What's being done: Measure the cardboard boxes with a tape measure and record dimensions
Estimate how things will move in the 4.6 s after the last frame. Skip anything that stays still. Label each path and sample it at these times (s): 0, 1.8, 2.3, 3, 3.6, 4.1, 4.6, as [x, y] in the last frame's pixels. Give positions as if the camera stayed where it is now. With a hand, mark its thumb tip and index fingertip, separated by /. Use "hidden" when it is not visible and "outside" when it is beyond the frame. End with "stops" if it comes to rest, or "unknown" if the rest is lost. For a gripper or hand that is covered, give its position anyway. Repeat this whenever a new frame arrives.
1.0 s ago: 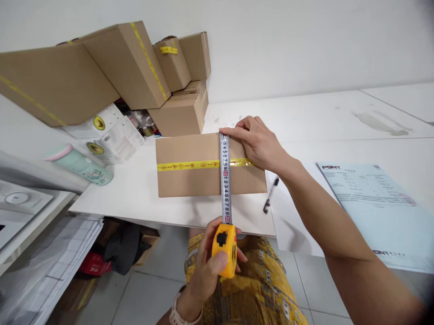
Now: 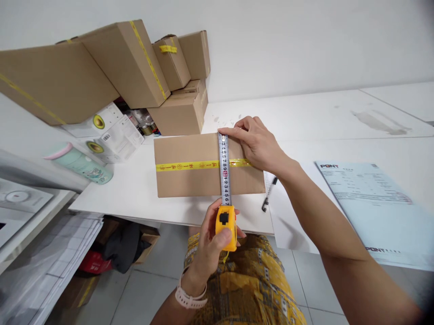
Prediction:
yellow tape measure: [226, 227] [244, 289] [211, 233] [170, 163] stops
cardboard box with yellow tape: [209, 165] [202, 173] stops
black and clear pen: [269, 193] [269, 193] [269, 193] [324, 182] [304, 190] [305, 194] [304, 194]
left hand: [229, 227]/[226, 202] [251, 315]/[242, 237] unknown
right hand: [236, 137]/[219, 131] [276, 253]/[266, 239] [292, 184]/[281, 181] [290, 184]/[290, 186] [275, 185]/[278, 188] [275, 188]/[282, 195] [274, 188]/[281, 195]

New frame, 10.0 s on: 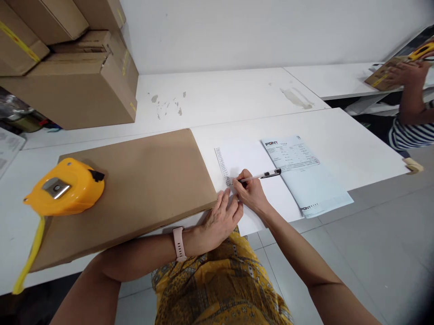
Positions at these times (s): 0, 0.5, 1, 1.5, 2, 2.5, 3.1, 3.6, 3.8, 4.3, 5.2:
yellow tape measure: [66, 188] [66, 188] [66, 188] [66, 188] [66, 188] [77, 187] [181, 287] outside outside outside outside
black and clear pen: [257, 176] [257, 176] [257, 175] [258, 175] [245, 185] [225, 192] stops
left hand: [234, 216]/[240, 202] [234, 216]/[240, 202] [234, 216]/[240, 202] [233, 216]/[240, 202] [236, 229]/[242, 212] [111, 184]/[63, 157] [187, 309]/[185, 266] outside outside outside/[33, 186] outside/[38, 183]
right hand: [233, 180]/[239, 184] [234, 180]/[239, 184] [235, 180]/[240, 184] [235, 179]/[240, 183] [248, 174]/[238, 165] [249, 174]/[243, 163] [240, 294]/[212, 257] [247, 192]/[242, 190] [217, 160]/[221, 164] [190, 153]/[188, 153] [192, 151]/[187, 153]

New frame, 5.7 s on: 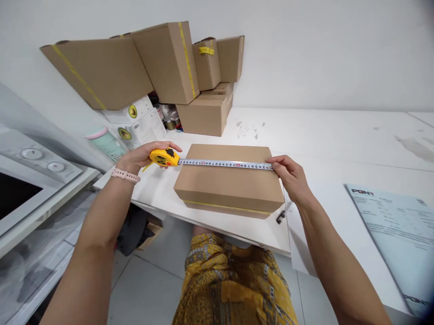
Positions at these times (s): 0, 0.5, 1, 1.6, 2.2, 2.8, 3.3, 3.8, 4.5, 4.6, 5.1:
yellow tape measure: [165, 158] [168, 157] [169, 157] [163, 164] [227, 288] [239, 287] [236, 266] [236, 254] [145, 226] [156, 222] [163, 190]
cardboard box with yellow tape: [229, 180] [229, 180] [229, 180] [229, 180] [229, 180] [229, 180] [229, 180] [229, 180] [229, 180] [229, 180] [234, 167]
left hand: [171, 148]/[181, 152] [175, 147]/[184, 152] [175, 148]/[184, 152] [172, 166]/[183, 163] [233, 277]/[240, 253] [234, 253]/[245, 238] [239, 238]/[241, 206] [237, 223]/[245, 205] [138, 215]/[142, 205] [147, 212]/[153, 203] [147, 179]/[167, 168]
right hand: [272, 163]/[267, 164] [271, 163]/[267, 164] [271, 163]/[266, 165] [271, 162]/[266, 165] [262, 138]/[257, 145] [237, 146]/[237, 150] [237, 147]/[237, 151] [235, 147]/[238, 151] [301, 172]/[286, 168] [296, 198]/[285, 179] [273, 149]/[276, 150]

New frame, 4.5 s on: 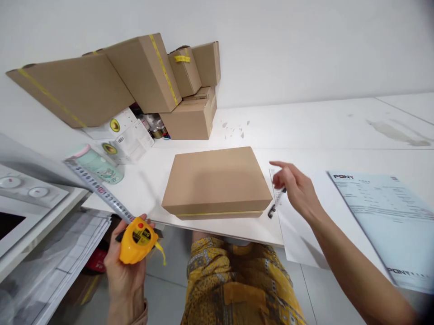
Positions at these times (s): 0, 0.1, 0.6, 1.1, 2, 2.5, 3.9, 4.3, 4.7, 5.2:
yellow tape measure: [138, 241] [150, 234] [152, 202] [154, 167] [229, 208] [230, 204] [210, 259] [228, 291] [254, 288] [197, 179]
cardboard box with yellow tape: [216, 182] [216, 182] [219, 170] [217, 154] [215, 151] [214, 150] [211, 174] [209, 169] stops
left hand: [126, 232]/[131, 220] [136, 227]/[143, 216] [129, 194]/[151, 180] [133, 153]/[152, 153] [225, 188]/[227, 186] [226, 184]/[227, 184] [202, 251]/[213, 223] [233, 291]/[238, 258] [266, 301]/[253, 245] [221, 193]/[203, 155]
right hand: [280, 167]/[268, 164] [279, 192]/[269, 175] [252, 148]/[256, 149] [237, 107]/[244, 123] [238, 113]/[233, 113] [239, 120]/[227, 117] [223, 145]/[236, 150] [276, 189]/[258, 177] [320, 236]/[306, 231] [294, 191]/[283, 192]

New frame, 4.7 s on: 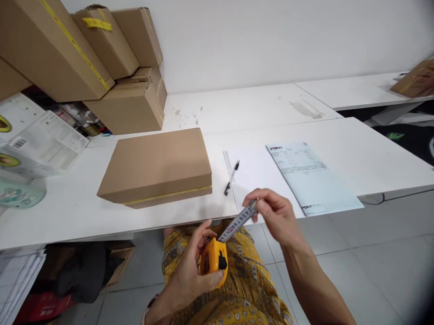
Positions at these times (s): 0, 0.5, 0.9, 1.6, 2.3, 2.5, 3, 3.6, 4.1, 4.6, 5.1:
yellow tape measure: [214, 263] [140, 177] [150, 160] [145, 159] stops
black and clear pen: [232, 178] [231, 180] [245, 174] [260, 175] stops
left hand: [222, 269]/[212, 225] [163, 186]/[129, 149] [161, 157]/[154, 145] [237, 217]/[234, 191] stops
right hand: [253, 201]/[244, 200] [242, 169]/[235, 171] [244, 169]/[243, 173] [234, 175]/[239, 178] [235, 177]/[241, 182] stops

